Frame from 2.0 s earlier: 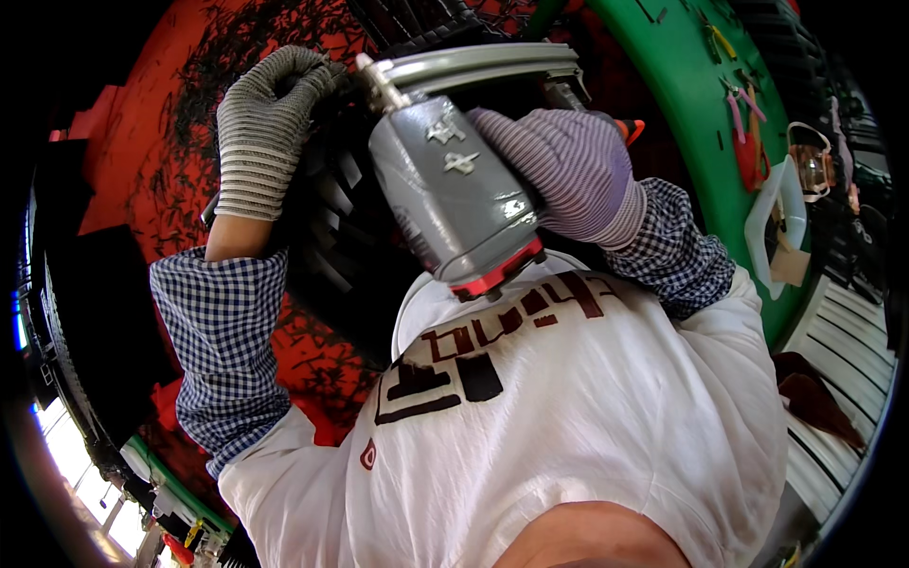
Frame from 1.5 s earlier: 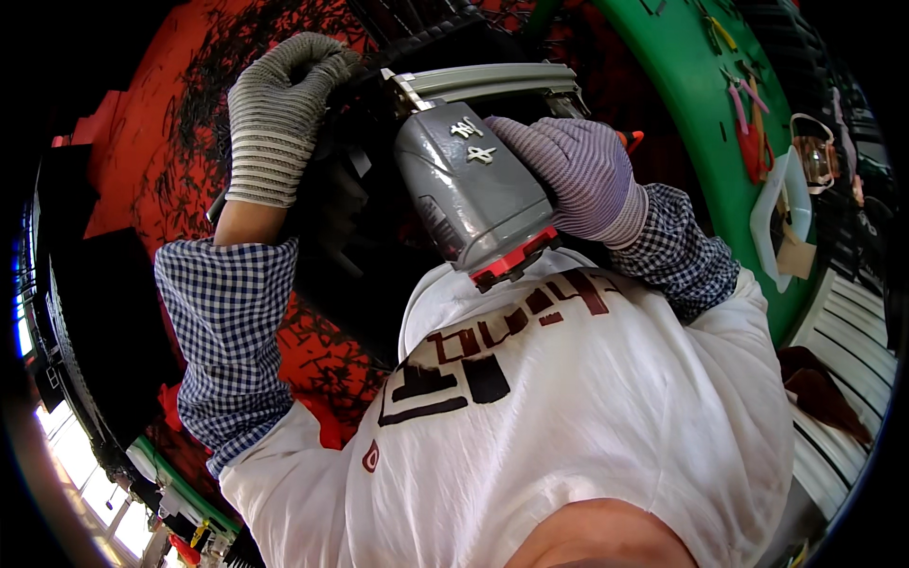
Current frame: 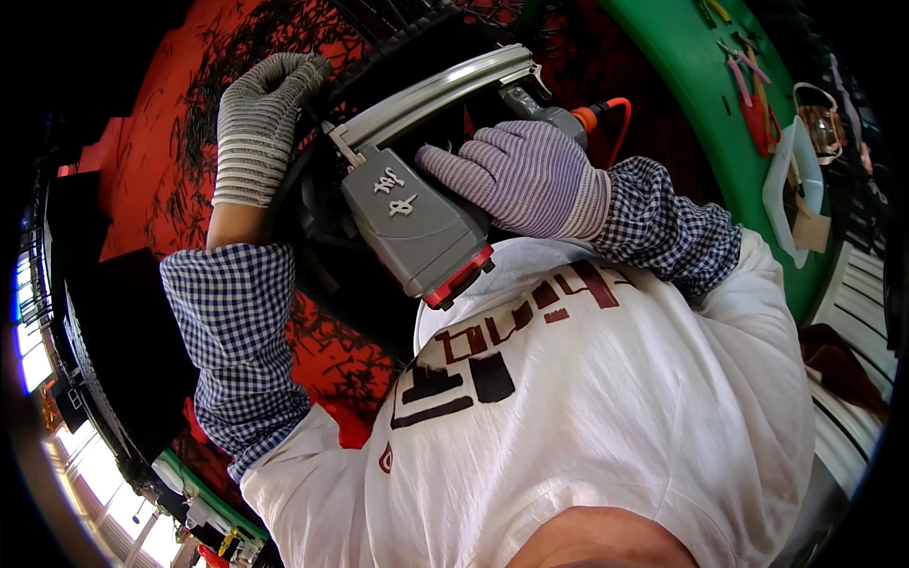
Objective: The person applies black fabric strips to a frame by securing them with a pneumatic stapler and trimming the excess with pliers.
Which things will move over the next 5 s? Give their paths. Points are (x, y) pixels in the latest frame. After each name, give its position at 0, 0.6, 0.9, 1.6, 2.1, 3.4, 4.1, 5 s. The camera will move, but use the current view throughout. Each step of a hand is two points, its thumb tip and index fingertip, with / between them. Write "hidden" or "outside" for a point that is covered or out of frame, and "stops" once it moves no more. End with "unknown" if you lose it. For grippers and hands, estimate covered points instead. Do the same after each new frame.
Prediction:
gray and red pneumatic stapler: (426, 192) (422, 174) (443, 166) (693, 81) (676, 41) (654, 43) stops
pink-handled cutting pliers: (741, 68) (741, 68) (741, 68) (741, 68) (750, 72) (322, 109) outside outside
black woven chair frame: (391, 50) (390, 44) (411, 38) (383, 64) (362, 92) (335, 107) (371, 87) (332, 105)
left hand: (316, 66)/(319, 57) (319, 56)/(322, 58) (344, 48)/(343, 50) (322, 110)/(301, 124) (297, 160)/(291, 155) (316, 154)/(292, 133) (306, 154)/(302, 133) (302, 137)/(300, 114)
right hand: (469, 182)/(426, 147) (467, 172)/(426, 125) (482, 165)/(450, 121) (699, 100)/(721, 88) (683, 37)/(698, 43) (382, 105)/(325, 49) outside (346, 163)/(314, 144)

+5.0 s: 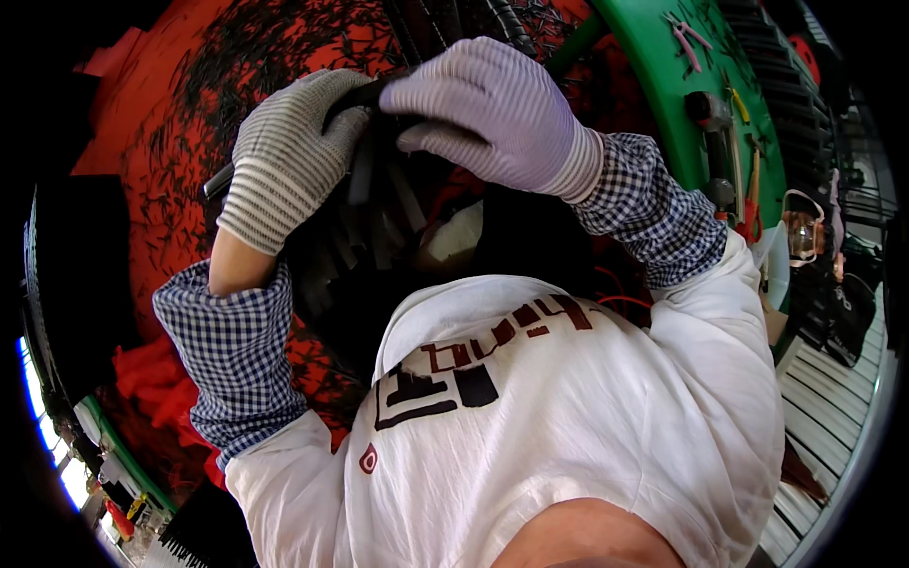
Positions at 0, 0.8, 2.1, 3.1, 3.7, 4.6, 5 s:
black woven chair frame: (398, 82) (379, 86) (437, 83) (398, 141) (378, 148) (403, 139) (391, 139)
left hand: (359, 104)/(359, 79) (366, 104)/(354, 74) (388, 109)/(372, 73) (358, 177)/(368, 141) (364, 161)/(376, 141) (359, 156)/(376, 137) (352, 150)/(367, 127)
right hand: (412, 147)/(388, 117) (392, 131)/(375, 105) (380, 26)/(413, 35) (381, 238)/(366, 226) (388, 196)/(362, 188) (405, 202)/(377, 188) (389, 192)/(361, 186)

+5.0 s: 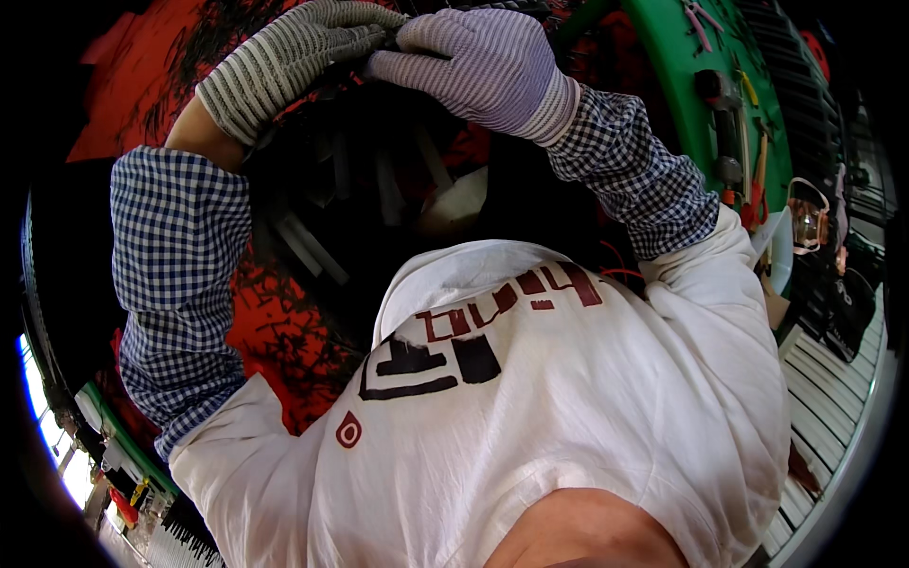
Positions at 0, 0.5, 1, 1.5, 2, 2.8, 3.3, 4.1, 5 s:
gray and red pneumatic stapler: (726, 116) (726, 116) (726, 116) (726, 116) (726, 116) (710, 92) (790, 84) (441, 171) (475, 162)
black woven chair frame: (419, 28) (419, 20) (429, 21) (393, 44) (388, 57) (417, 26) (432, 26) (432, 25) (425, 22)
left hand: (368, 32)/(388, 20) (364, 36)/(382, 25) (368, 46)/(358, 22) (353, 58)/(349, 27) (349, 53)/(320, 44) (338, 36)/(339, 25) (358, 26)/(352, 27) (357, 24)/(342, 24) (352, 23)/(338, 30)
right hand: (414, 76)/(377, 60) (386, 79)/(357, 67) (414, 82)/(387, 58) (400, 75)/(384, 52) outside (702, 115)/(724, 106) (747, 91)/(748, 91) (490, 187)/(458, 122) (514, 186)/(511, 118)

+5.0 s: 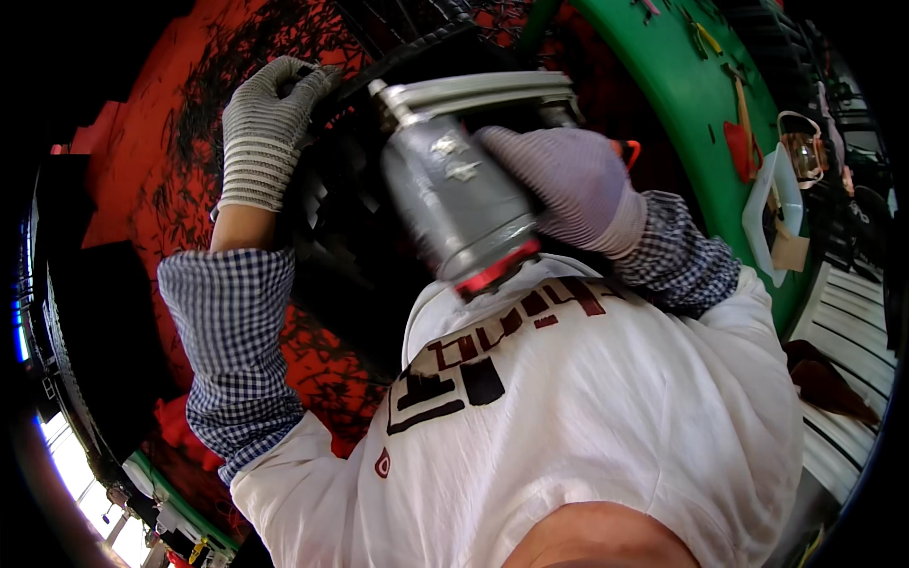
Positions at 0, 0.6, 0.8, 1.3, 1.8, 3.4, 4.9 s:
gray and red pneumatic stapler: (469, 173) (699, 90) (686, 102) stops
pink-handled cutting pliers: (649, 7) (649, 7) (649, 7) outside outside (614, 30) (614, 30)
black woven chair frame: (398, 54) (396, 79) (385, 92) (395, 123) (412, 85) (381, 96) (386, 104)
left hand: (333, 69)/(322, 77) (310, 150)/(296, 126) (218, 135)/(219, 104) (281, 161)/(289, 142) (368, 130)/(340, 131) (347, 154)/(330, 115) (352, 147)/(328, 126)
right hand: (510, 188)/(492, 127) (685, 107)/(715, 101) (682, 32)/(702, 24) outside outside (449, 107)/(416, 74) (315, 98)/(323, 92)

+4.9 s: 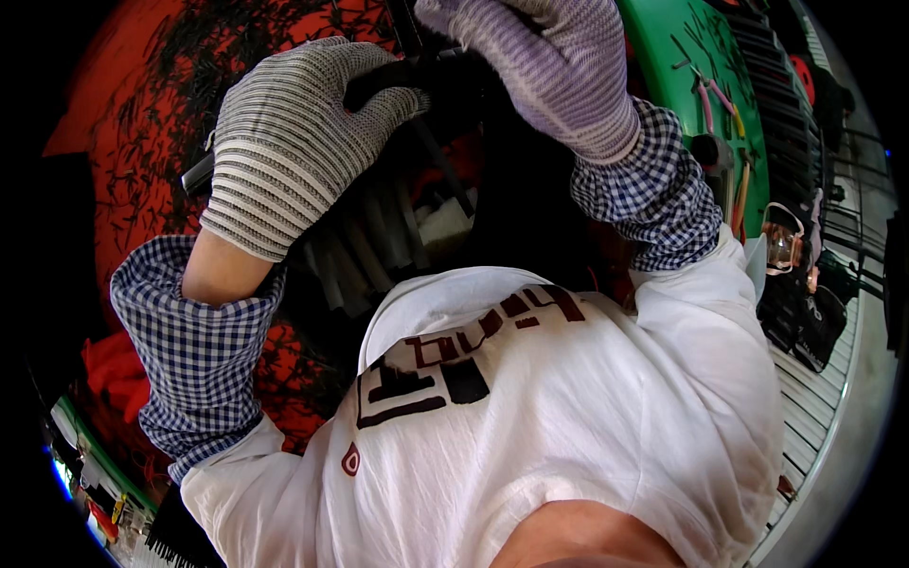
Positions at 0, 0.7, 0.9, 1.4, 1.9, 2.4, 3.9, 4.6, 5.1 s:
black woven chair frame: (440, 65) (446, 66) (458, 62) (393, 142) (417, 86) (380, 103) (409, 89) (389, 98) (415, 87)
left hand: (406, 101)/(380, 65) (390, 88)/(382, 44) (395, 80)/(403, 37) (363, 86)/(371, 60) (359, 119)/(367, 76) (363, 119)/(382, 102) (367, 111)/(363, 82) (345, 109)/(326, 87) (360, 91)/(357, 73)
right hand: (427, 25)/(437, 23) (375, 39)/(386, 36) (381, 54)/(378, 52) (373, 96)/(364, 72) (388, 191)/(369, 178) (399, 150)/(369, 140) (395, 146)/(391, 126) (392, 98)/(395, 61) (396, 106)/(414, 79)

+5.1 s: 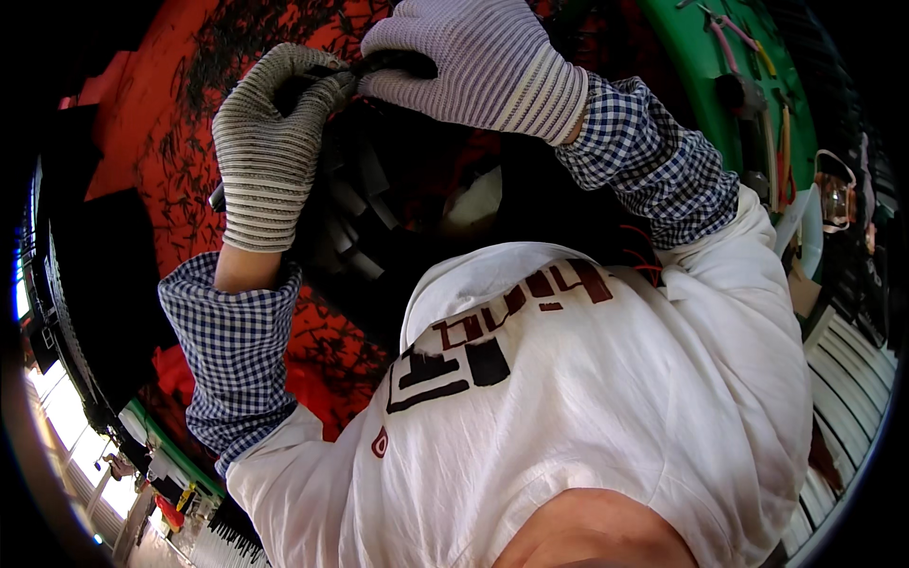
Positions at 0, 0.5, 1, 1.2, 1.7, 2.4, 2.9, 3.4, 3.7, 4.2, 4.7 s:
gray and red pneumatic stapler: (746, 114) (737, 100) (732, 92) (784, 90) (529, 94) (436, 183) (437, 182) (437, 184) (666, 82) (740, 108) (740, 108)
black woven chair frame: (398, 61) (417, 32) (412, 35) (399, 35) (385, 44) (414, 24) (418, 22) (419, 23) (429, 30) (413, 61) (428, 59)
left hand: (340, 80)/(333, 65) (329, 66)/(325, 57) (322, 66)/(321, 61) (314, 60)/(314, 54) (323, 48)/(316, 50) (323, 44)/(312, 45) (323, 43)/(312, 44) (335, 41)/(317, 46) (321, 43)/(319, 42) (307, 118)/(318, 112) (351, 117)/(340, 107)
right hand: (377, 85)/(391, 53) (715, 38)/(731, 23) (728, 110)/(753, 103) (775, 106)/(794, 104) (539, 155)/(548, 69) (483, 203)/(438, 143) (476, 198)/(443, 138) (477, 211)/(455, 145) (656, 131)/(685, 73) (738, 82)/(761, 80) (716, 23)/(729, 15)

